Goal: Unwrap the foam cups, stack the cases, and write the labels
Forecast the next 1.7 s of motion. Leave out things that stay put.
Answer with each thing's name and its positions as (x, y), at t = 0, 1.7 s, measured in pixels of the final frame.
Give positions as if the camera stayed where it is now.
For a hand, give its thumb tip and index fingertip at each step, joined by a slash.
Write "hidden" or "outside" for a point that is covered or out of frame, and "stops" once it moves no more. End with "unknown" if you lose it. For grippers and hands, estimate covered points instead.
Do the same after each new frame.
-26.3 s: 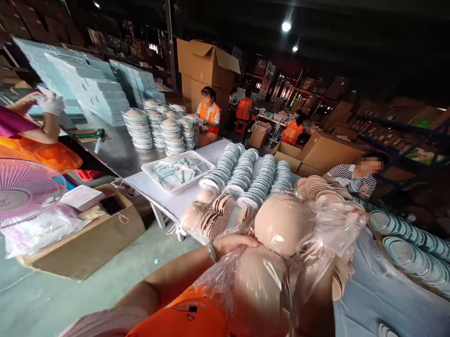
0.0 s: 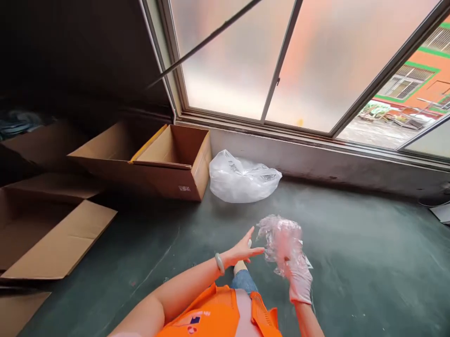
crumpled clear plastic wrapping: (283, 243) (266, 185)
large translucent trash bag: (243, 180) (250, 163)
left hand: (263, 249)/(253, 228) (259, 178)/(257, 179)
right hand: (287, 257)/(292, 250) (271, 185)/(269, 186)

